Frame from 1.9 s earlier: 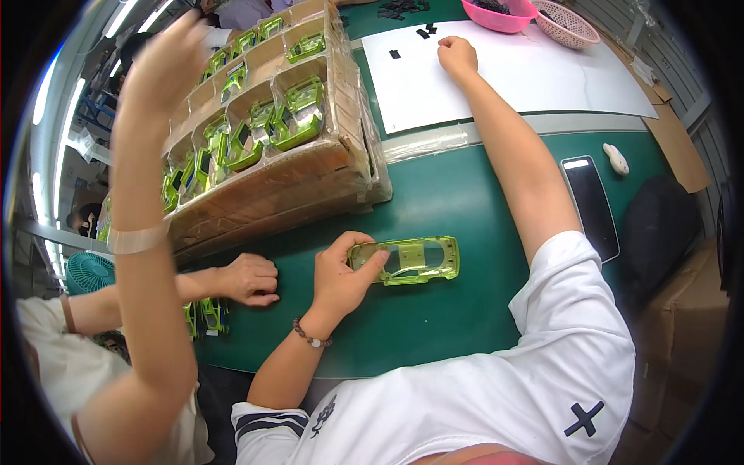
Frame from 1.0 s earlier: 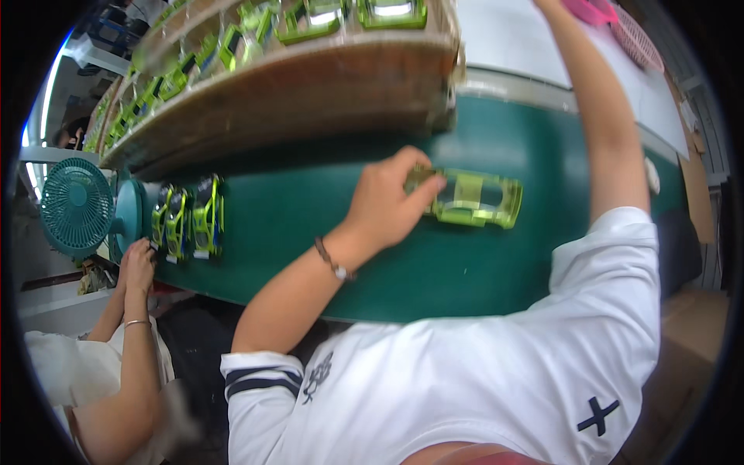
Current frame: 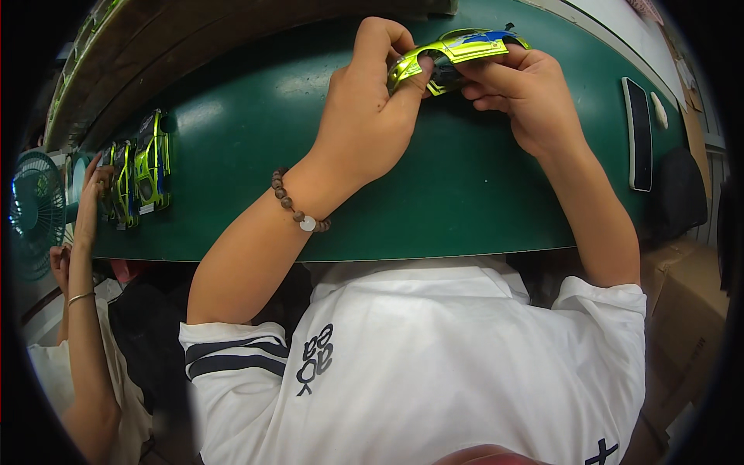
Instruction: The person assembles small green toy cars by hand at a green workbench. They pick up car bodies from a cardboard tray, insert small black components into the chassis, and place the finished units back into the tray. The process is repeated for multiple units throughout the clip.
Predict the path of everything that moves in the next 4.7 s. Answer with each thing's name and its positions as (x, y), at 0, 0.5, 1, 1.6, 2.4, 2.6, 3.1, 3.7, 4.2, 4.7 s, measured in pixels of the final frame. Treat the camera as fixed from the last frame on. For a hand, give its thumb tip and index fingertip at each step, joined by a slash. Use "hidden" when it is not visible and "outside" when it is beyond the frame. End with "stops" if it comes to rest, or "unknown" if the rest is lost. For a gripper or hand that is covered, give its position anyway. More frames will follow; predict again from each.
green toy car body: (456, 56) (470, 50) (458, 37) (433, 59) (445, 63) (450, 70) (435, 66) (445, 79) (452, 66) (465, 56)
small black plastic part: (444, 77) (445, 75) (434, 50) (420, 56) hidden hidden hidden hidden hidden hidden
left hand: (427, 60)/(412, 50) (441, 86)/(452, 56) (432, 72)/(429, 66) (420, 93)/(424, 79) (433, 100)/(434, 80) (438, 115)/(444, 83) (440, 114)/(455, 79) (424, 110)/(421, 75) (425, 99)/(423, 92) (418, 95)/(445, 84)
right hand: (466, 63)/(458, 60) (462, 63)/(456, 66) (447, 56)/(452, 55) (453, 102)/(461, 83) (458, 93)/(467, 81) (468, 102)/(462, 68) (465, 108)/(460, 57) (458, 106)/(460, 57) (462, 93)/(468, 27) (476, 84)/(478, 33)

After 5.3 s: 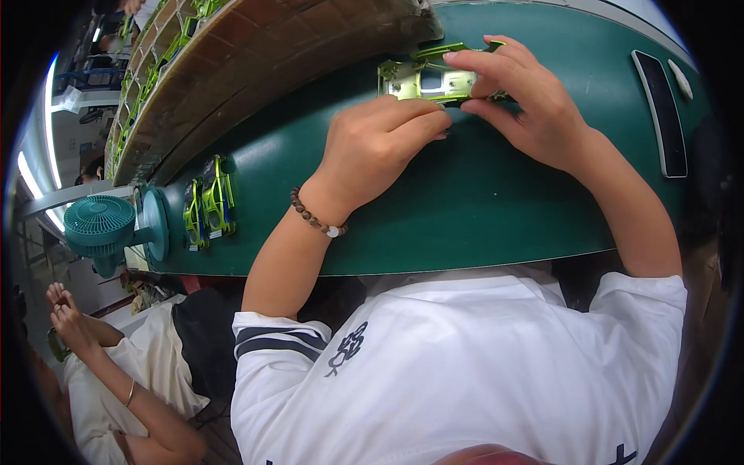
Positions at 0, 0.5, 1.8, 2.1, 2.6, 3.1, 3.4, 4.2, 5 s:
green toy car body: (439, 79) (451, 56) (453, 91) (444, 112) (439, 111) (439, 129) (445, 125) (442, 100) (438, 110)
left hand: (436, 133)/(449, 113) (428, 119)/(440, 102) (379, 87)/(410, 82) (349, 75)/(389, 88) (327, 71)/(378, 63) (423, 207)/(430, 84) (426, 191)/(430, 83) (440, 154)/(417, 74) (432, 161)/(428, 94)
right hand: (474, 101)/(446, 57) (459, 125)/(467, 68) (459, 130)/(479, 90) (461, 96)/(486, 17) (485, 69)/(470, 39) (504, 113)/(493, 111) (511, 104)/(494, 106) (442, 168)/(459, 139) (437, 166)/(450, 155)

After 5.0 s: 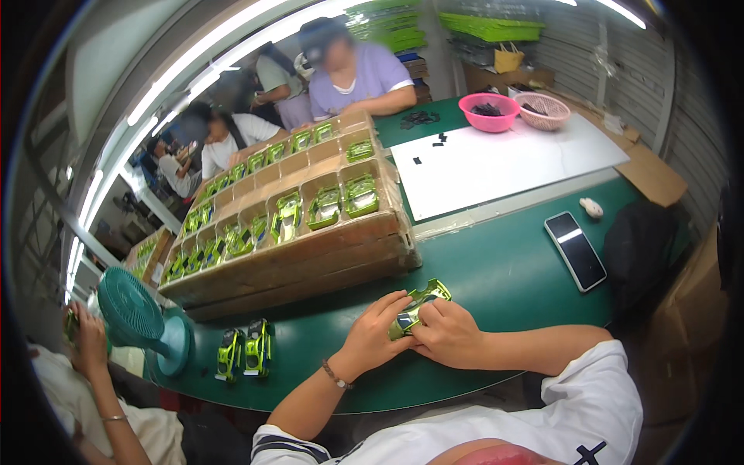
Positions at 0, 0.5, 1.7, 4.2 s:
green toy car body: (418, 308) (405, 297) (413, 281) (349, 324)
left hand: (416, 339)/(413, 299) (413, 328)/(415, 312) (423, 324)/(423, 316) (343, 338)/(340, 300)
right hand: (419, 344)/(426, 335) (411, 329)/(408, 312) (423, 331)/(421, 313) unknown

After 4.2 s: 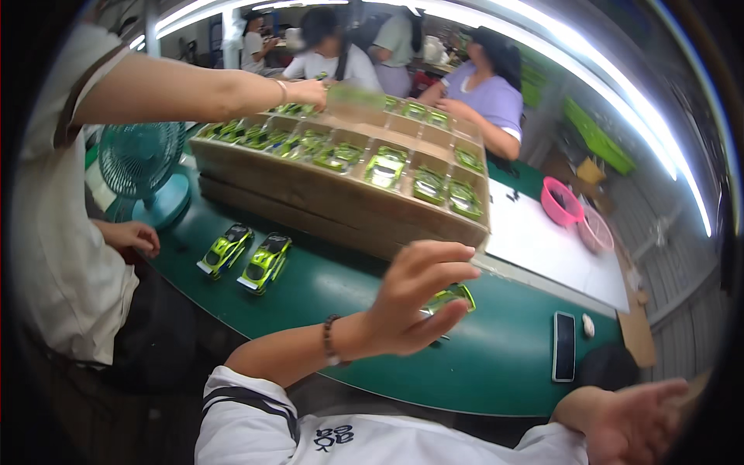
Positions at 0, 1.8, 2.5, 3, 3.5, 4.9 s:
green toy car body: (449, 303) (443, 313) (423, 306) (415, 313) (414, 315) (424, 312)
small black plastic part: hidden hidden (468, 278) (420, 299) hidden hidden
left hand: (438, 314)/(448, 279) (430, 314)/(432, 299) (410, 293)/(416, 290) (406, 297)/(413, 296) (415, 307)/(417, 297) (417, 301)/(413, 294)

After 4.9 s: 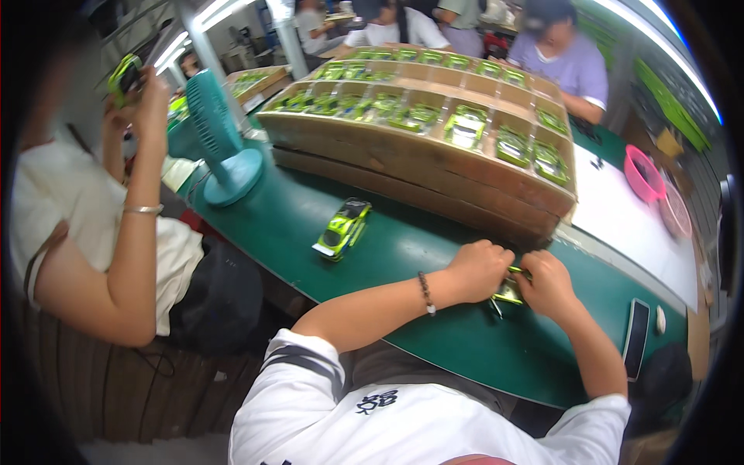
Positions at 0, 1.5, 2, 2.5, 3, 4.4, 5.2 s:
green toy car body: (509, 287) (511, 298) (512, 282) (522, 279) (526, 280) (536, 274) (532, 251)
left hand: (503, 274)/(500, 266) (508, 287)/(516, 272) (525, 293)/(502, 283) (518, 288)/(516, 281) (505, 310)/(506, 298) (508, 302)/(538, 249) (495, 222)/(533, 249)
right hand: (519, 276)/(526, 274) (530, 286)/(533, 276) (531, 276)/(531, 256) (542, 272)/(538, 255) (516, 321)/(527, 306) (527, 316)/(531, 309) (568, 299)/(581, 275)

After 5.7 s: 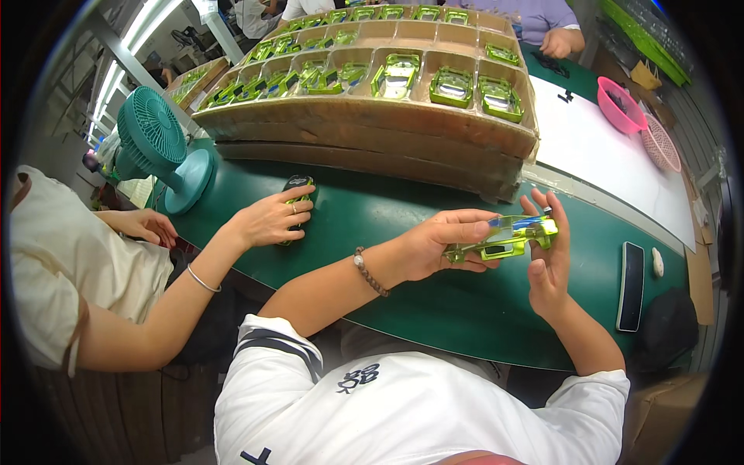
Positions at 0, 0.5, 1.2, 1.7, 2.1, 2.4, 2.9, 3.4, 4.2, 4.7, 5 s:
green toy car body: (502, 237) (473, 224) (457, 34) (454, 42) stops
small black plastic part: hidden hidden hidden hidden (565, 99) (565, 99) (565, 99) (565, 99) (558, 101) (559, 111) (564, 116)
left hand: (484, 223)/(499, 224) (450, 194)/(479, 212) (441, 179)/(465, 192) (459, 214)/(466, 215) (461, 234)/(465, 224) (461, 240)/(466, 227) (461, 245)/(468, 233) (461, 206)/(464, 195) (479, 238)/(482, 235) stops
right hand: (535, 264)/(546, 191) (505, 265)/(518, 208) (438, 37)/(459, 40) (542, 83)/(529, 77) (567, 175)/(558, 165) (563, 174)/(555, 163) (563, 171)/(558, 161) (562, 155)/(564, 149) (550, 108)/(557, 105) (556, 112)/(563, 114) (560, 116)/(566, 119)

